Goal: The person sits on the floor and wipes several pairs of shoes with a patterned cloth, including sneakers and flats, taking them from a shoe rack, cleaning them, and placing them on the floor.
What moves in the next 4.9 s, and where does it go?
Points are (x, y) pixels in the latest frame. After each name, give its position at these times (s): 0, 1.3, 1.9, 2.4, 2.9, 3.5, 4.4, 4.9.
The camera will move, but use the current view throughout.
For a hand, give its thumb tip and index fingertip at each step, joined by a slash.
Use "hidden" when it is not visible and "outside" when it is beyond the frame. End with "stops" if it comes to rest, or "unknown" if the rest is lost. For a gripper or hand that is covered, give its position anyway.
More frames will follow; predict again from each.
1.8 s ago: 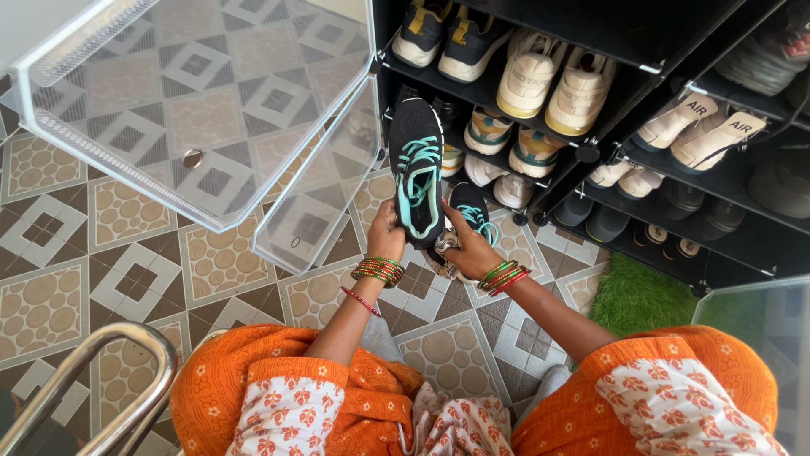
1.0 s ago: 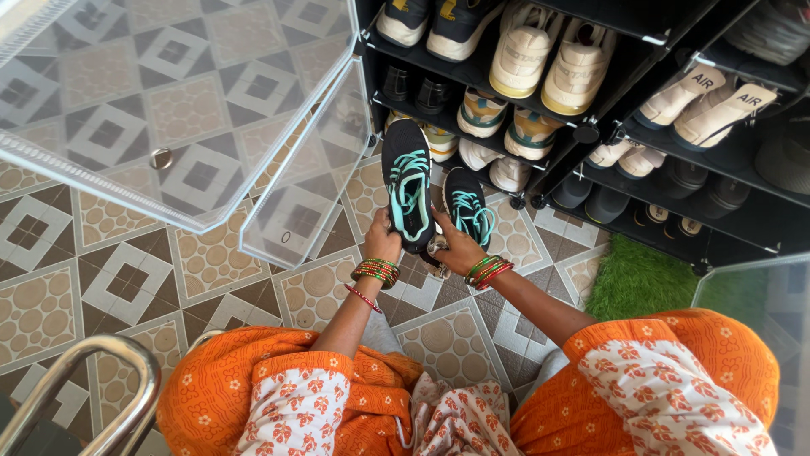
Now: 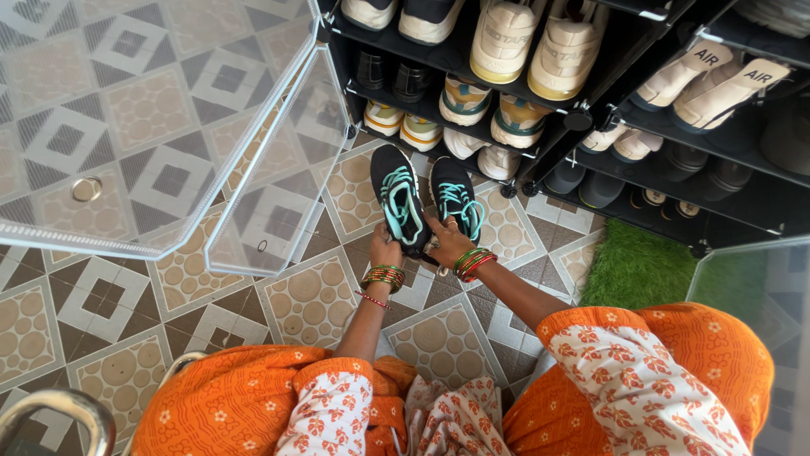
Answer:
black sneaker with teal laces: (399, 200) (404, 208) (403, 214) (424, 258) stops
patterned cloth: (432, 250) (431, 260) (427, 250) (432, 215) (436, 184) (471, 117) outside outside
left hand: (391, 243)/(390, 222) (396, 245)/(398, 219) (393, 239)/(387, 221) (412, 223)/(408, 200) (415, 191)/(413, 169) (446, 117)/(441, 87) (456, 3)/outside outside
right hand: (433, 252)/(426, 212) (431, 259)/(431, 220) (426, 254)/(422, 229) (428, 224)/(436, 202) (431, 195)/(445, 173) (460, 128)/(463, 110) (478, 10)/outside (457, 2)/outside

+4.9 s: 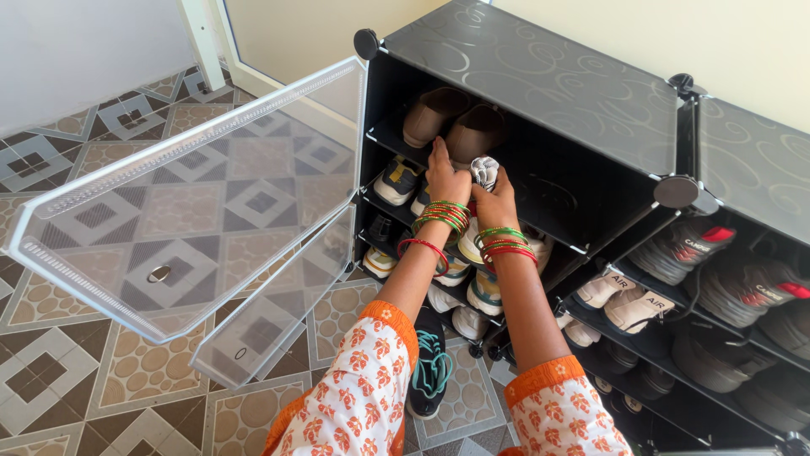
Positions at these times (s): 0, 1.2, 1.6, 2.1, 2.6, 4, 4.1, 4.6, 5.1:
patterned cloth: (483, 172) (504, 182) (495, 187) (489, 219) (498, 259) (415, 340) (411, 342) (388, 354) (373, 357)
brown flat shoe: (476, 132) (481, 149) (491, 142) (489, 161) (495, 180) (408, 247) (401, 252) (373, 271) (360, 283)
left hand: (458, 170)/(438, 133) (454, 143)/(456, 152) (476, 146)/(465, 149) (474, 172)/(458, 174) (476, 206)/(478, 197) (383, 308)/(380, 268) (378, 313)/(376, 273) (355, 335)/(355, 298) (342, 341)/(341, 307)
right hand: (470, 186)/(477, 165) (504, 190)/(499, 165) (493, 194)/(494, 160) (490, 225)/(500, 186) (495, 271)/(508, 212) (415, 355)/(418, 296) (410, 356)/(412, 299) (386, 364)/(389, 312) (372, 368)/(374, 321)

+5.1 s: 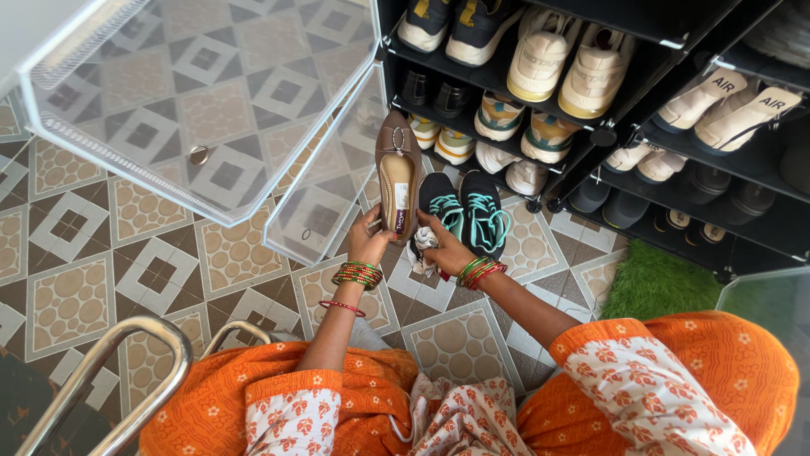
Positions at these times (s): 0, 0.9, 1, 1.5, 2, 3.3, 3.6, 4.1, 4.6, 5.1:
patterned cloth: (425, 244) (423, 257) (420, 258) (418, 262) (417, 262) (436, 140) (448, 92) (483, 17) outside (478, 7)
brown flat shoe: (397, 175) (394, 203) (392, 206) (394, 212) (394, 218) (415, 259) stops
left hand: (392, 235)/(383, 203) (397, 253)/(390, 231) (397, 253)/(389, 232) (400, 256)/(392, 240) (394, 251)/(380, 240) (420, 152)/(417, 124) (433, 105)/(428, 78) (456, 28)/outside (455, 4)/outside outside
right hand: (426, 254)/(419, 210) (423, 262)/(414, 230) (423, 266)/(416, 235) (421, 269)/(420, 238) (416, 268)/(412, 241) (435, 157)/(427, 124) (446, 110)/(442, 79) (476, 38)/outside (476, 16)/outside (474, 14)/outside

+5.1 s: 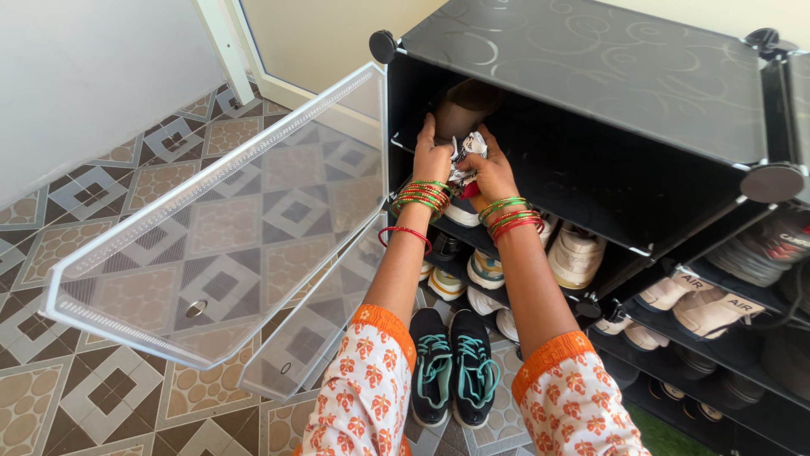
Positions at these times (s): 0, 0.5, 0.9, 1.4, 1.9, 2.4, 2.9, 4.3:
patterned cloth: (467, 157) (482, 161) (479, 168) (479, 178) (485, 184) (487, 186) (486, 208) (429, 315)
brown flat shoe: (463, 109) (465, 124) (464, 126) (465, 136) (465, 140) (459, 141) (456, 152) (404, 232)
left hand: (449, 145)/(430, 113) (437, 133)/(442, 127) (442, 122)/(436, 133) (447, 124)/(441, 143) (452, 134)/(437, 146) (449, 137)/(434, 148) (449, 156)/(445, 164) (392, 268)/(378, 242)
right hand: (463, 164)/(474, 123) (488, 162)/(489, 135) (481, 170)/(492, 130) (479, 180)/(486, 137) (487, 187)/(492, 142) (486, 188)/(486, 145) (483, 213)/(482, 153) (428, 318)/(435, 251)

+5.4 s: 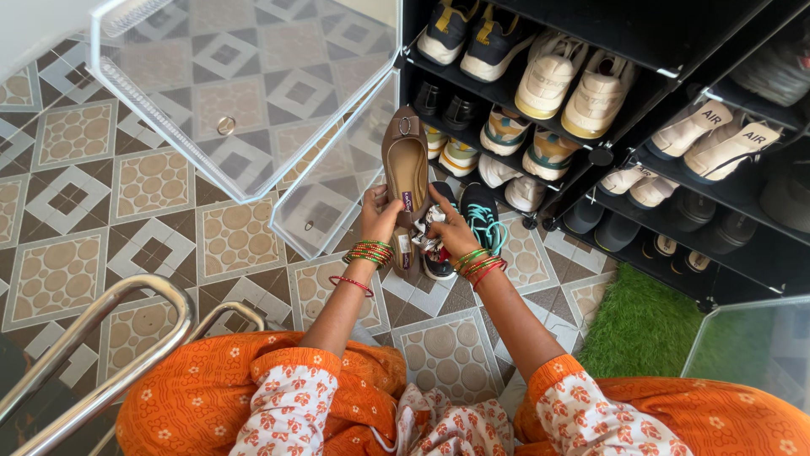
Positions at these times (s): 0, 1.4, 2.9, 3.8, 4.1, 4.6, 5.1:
patterned cloth: (430, 225) (421, 263) (504, 192) (572, 125) (570, 118) (547, 152) (539, 167)
brown flat shoe: (405, 162) (398, 221) stops
white sneaker: (597, 95) (597, 95) (597, 95) (588, 93) (584, 94) (576, 96) (574, 107)
left hand: (399, 201)/(386, 189) (396, 239)/(383, 235) (504, 183)/(486, 164) (567, 123)/(553, 101) (568, 114)/(552, 87) (545, 107)/(548, 108) (539, 118)/(532, 129)
right hand: (432, 231)/(429, 188) (418, 262)/(419, 234) (511, 198)/(512, 167) (568, 131)/(596, 106) (564, 125)/(597, 96) (551, 146)/(591, 109) (546, 164)/(579, 134)

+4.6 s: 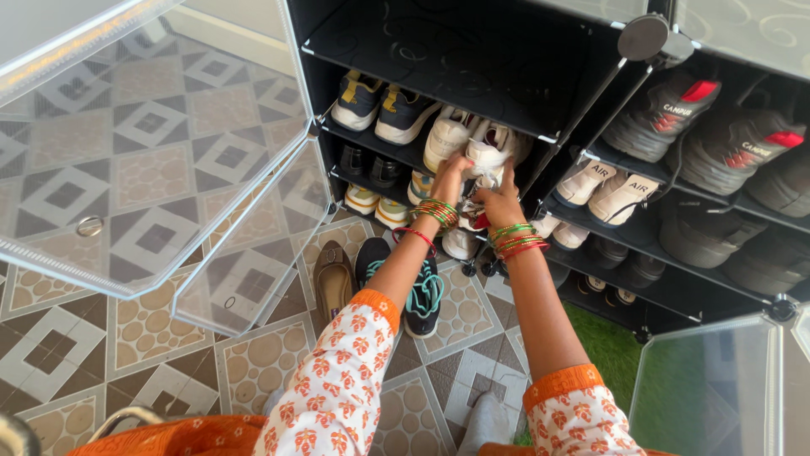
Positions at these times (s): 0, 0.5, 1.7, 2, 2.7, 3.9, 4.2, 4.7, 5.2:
patterned cloth: (475, 203) (468, 219) (474, 278) (454, 300) (446, 343) (471, 373) (474, 373) (465, 369) (469, 362)
white sneaker: (491, 152) (490, 163) (481, 189) (468, 207) (449, 252) (463, 308) (463, 315) (452, 315) (449, 317)
left hand: (467, 161)/(472, 160) (461, 173)/(459, 181) (459, 226)/(453, 224) (440, 254)/(435, 244) (417, 314)/(416, 297) (446, 345)/(443, 338) (452, 346)/(450, 340) (444, 348)/(438, 342) (437, 342)/(434, 326)
right hand: (477, 198)/(512, 160) (473, 217)/(503, 184) (477, 281)/(500, 231) (453, 300)/(479, 249) (446, 345)/(462, 302) (476, 371)/(478, 347) (475, 369)/(477, 347) (464, 367)/(466, 340) (473, 360)/(472, 336)

